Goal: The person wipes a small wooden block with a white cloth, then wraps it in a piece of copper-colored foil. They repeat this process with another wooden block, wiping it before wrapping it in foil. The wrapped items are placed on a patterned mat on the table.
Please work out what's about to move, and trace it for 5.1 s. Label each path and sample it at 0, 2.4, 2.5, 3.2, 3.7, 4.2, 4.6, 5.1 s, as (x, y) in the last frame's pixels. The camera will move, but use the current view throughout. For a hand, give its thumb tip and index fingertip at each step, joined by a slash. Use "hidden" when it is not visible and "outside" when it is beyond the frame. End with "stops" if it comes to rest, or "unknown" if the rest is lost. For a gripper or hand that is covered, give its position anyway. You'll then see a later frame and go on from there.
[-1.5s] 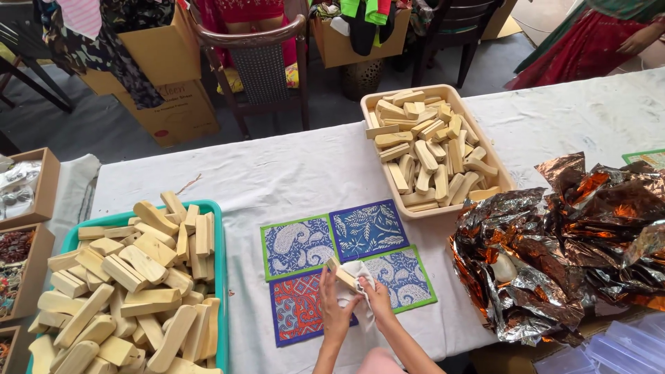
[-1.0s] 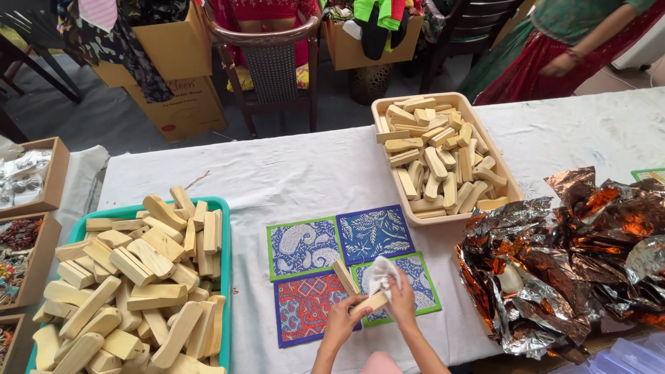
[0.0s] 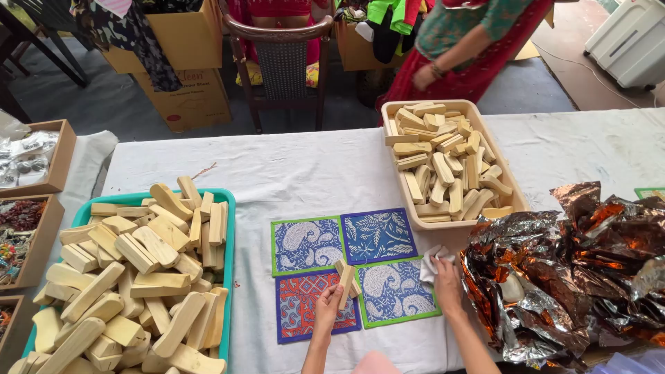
small wooden block: (342, 270) (348, 282) (349, 280) (330, 284) (332, 287) (348, 277) (348, 276) (353, 270)
small wooden block: (345, 287) (336, 287) (336, 286) (369, 265) (365, 276) (356, 278) stops
left hand: (340, 286)/(344, 286) (331, 288)/(337, 288) (330, 287)/(336, 288) (327, 288)/(331, 286) (330, 288)/(331, 286) (352, 288)/(344, 277) (355, 288)/(345, 277) (347, 287)/(345, 267)
right hand: (437, 276)/(433, 257) (529, 361)/(521, 365) (421, 260)/(415, 259) (367, 281)/(372, 259) (368, 286)/(368, 270) (358, 292)/(361, 277) (359, 292)/(362, 277) (377, 295)/(385, 275)

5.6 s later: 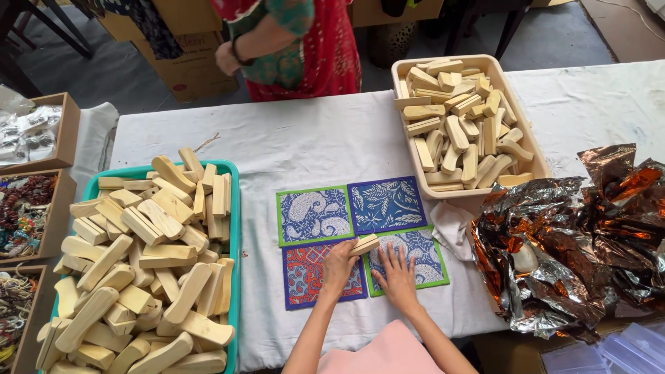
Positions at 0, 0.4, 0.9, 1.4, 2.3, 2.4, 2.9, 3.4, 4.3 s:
small wooden block: (364, 242) (356, 248) (356, 248) (356, 248) (356, 248) (356, 248) (356, 248) (352, 250) (359, 250)
small wooden block: (366, 248) (358, 254) (358, 254) (358, 254) (358, 254) (358, 254) (358, 254) (353, 256) (361, 256)
left hand: (358, 258)/(356, 240) (355, 271)/(351, 267) (369, 292)/(365, 275) (371, 293)/(365, 275) (369, 283)/(359, 267) (368, 283)/(360, 267) (362, 277)/(358, 266) (348, 264)/(343, 245) (351, 264)/(350, 246)
right hand: (373, 270)/(382, 245) (425, 259)/(439, 243) (434, 250)/(442, 240) (437, 245)/(439, 235) (432, 248)/(433, 238) (432, 246)/(434, 237) (423, 252)/(432, 238) (367, 259)/(362, 241) (375, 260)/(366, 241)

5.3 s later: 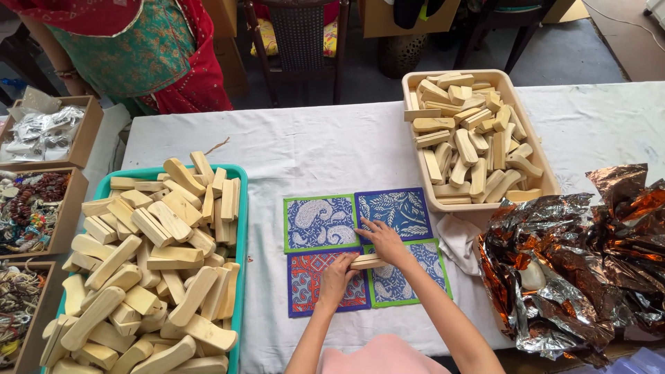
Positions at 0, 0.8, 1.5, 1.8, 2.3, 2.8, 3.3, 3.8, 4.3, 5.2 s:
copper and silver foil sheet: hidden hidden hidden hidden hidden hidden hidden (555, 221) (555, 221) (570, 237)
smooth pale stone: (532, 276) (532, 276) (532, 276) (532, 276) (532, 276) (532, 276) (532, 276) (532, 276) (532, 276) (546, 266)
left hand: (358, 272)/(357, 254) (358, 273)/(358, 254) (358, 271)/(358, 253) (359, 271)/(358, 254) (360, 271)/(358, 252) (359, 269)/(357, 252) (357, 273)/(352, 247) (324, 275)/(317, 268) (431, 275)/(426, 270) (547, 248)/(535, 245)
right hand: (380, 240)/(355, 227) (375, 240)/(361, 228) (384, 267)/(380, 248) (385, 267)/(380, 248) (389, 267)/(382, 248) (389, 269)/(382, 251) (389, 268)/(387, 239) (420, 299)/(421, 272) (559, 275)/(560, 269) (546, 277)/(563, 258)

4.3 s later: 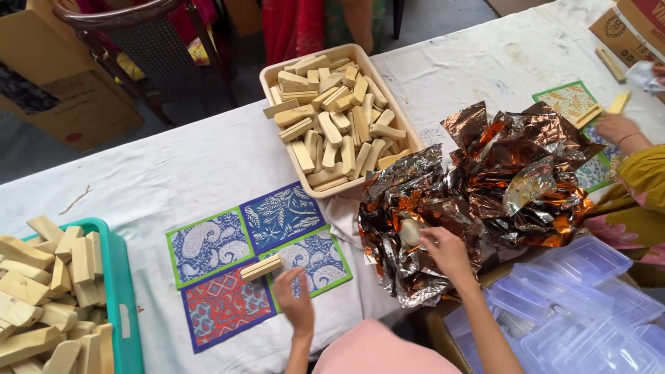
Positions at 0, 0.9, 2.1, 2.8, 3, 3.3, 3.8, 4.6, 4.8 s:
copper and silver foil sheet: (400, 192) (414, 201) (394, 191) (311, 223) (212, 244) (202, 282) (247, 257) (252, 261) (229, 261)
left hand: (304, 274)/(300, 270) (406, 215)/(397, 215) (363, 182)/(356, 187) (286, 276)/(286, 279) (264, 286)/(262, 282) (266, 296)/(264, 292) (252, 301)/(227, 298) (254, 301)/(254, 285) (242, 301)/(240, 286)
right hand: (421, 237)/(423, 230) (415, 240)/(427, 218) (421, 238)/(432, 219) (396, 241)/(399, 227) (332, 275)/(337, 247) (248, 328)/(254, 275) (283, 262)/(280, 267) (305, 253)/(294, 256) (290, 254)/(293, 245)

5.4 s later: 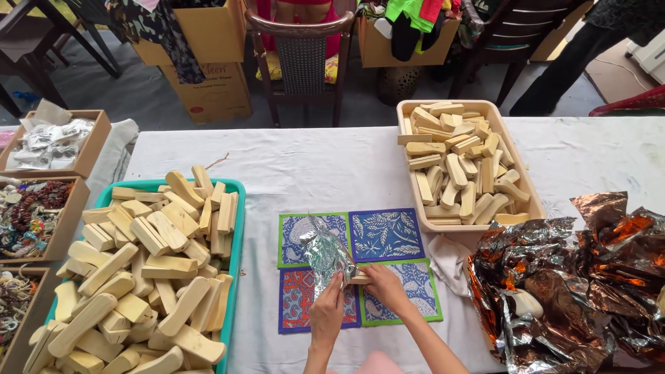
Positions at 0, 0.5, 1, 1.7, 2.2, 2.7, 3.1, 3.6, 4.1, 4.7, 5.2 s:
small wooden block: (359, 277) (393, 263) (359, 268) stops
small wooden block: (359, 282) (389, 268) (358, 274) (358, 276) stops
copper and silver foil sheet: (327, 253) (338, 250) (349, 241) (346, 249) (346, 249) (346, 249) (346, 249) (362, 248) (360, 246) (358, 251) (359, 265)
left hand: (340, 291)/(340, 273) (350, 291)/(353, 276) (361, 309)/(360, 284) outside unknown
right hand: (367, 288)/(361, 268) (391, 283)/(397, 265) (368, 283)/(362, 263) (367, 285)/(362, 264) (367, 284)/(363, 264) (368, 285)/(364, 264) (368, 286)/(363, 266) (369, 286)/(361, 267) (366, 289)/(360, 266) (371, 288)/(366, 262) (371, 287)/(369, 262)

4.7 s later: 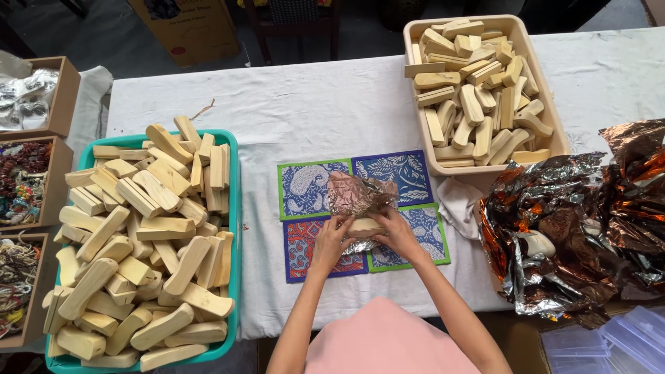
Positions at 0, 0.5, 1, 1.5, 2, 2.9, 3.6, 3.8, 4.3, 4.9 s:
copper and silver foil sheet: (361, 203) (361, 217) (361, 208) (361, 208) (362, 197) (361, 198) (361, 201) (362, 201) (360, 196) (359, 195)
left hand: (354, 239)/(353, 216) (349, 239)/(348, 217) (362, 250)/(362, 242) (362, 240)/(357, 233) (363, 243)/(360, 223) (359, 233)/(359, 224) (362, 241)/(367, 226) (365, 239)/(367, 224) (364, 230)/(365, 216) (364, 224)/(362, 210)
right hand: (374, 239)/(369, 213) (374, 238)/(372, 213) (375, 239)/(373, 214) (372, 247)/(372, 215) (378, 239)/(372, 215) (377, 230)/(375, 220) (377, 226)/(374, 220) (387, 219)/(386, 211) (375, 231)/(369, 213) (373, 224)/(368, 207)

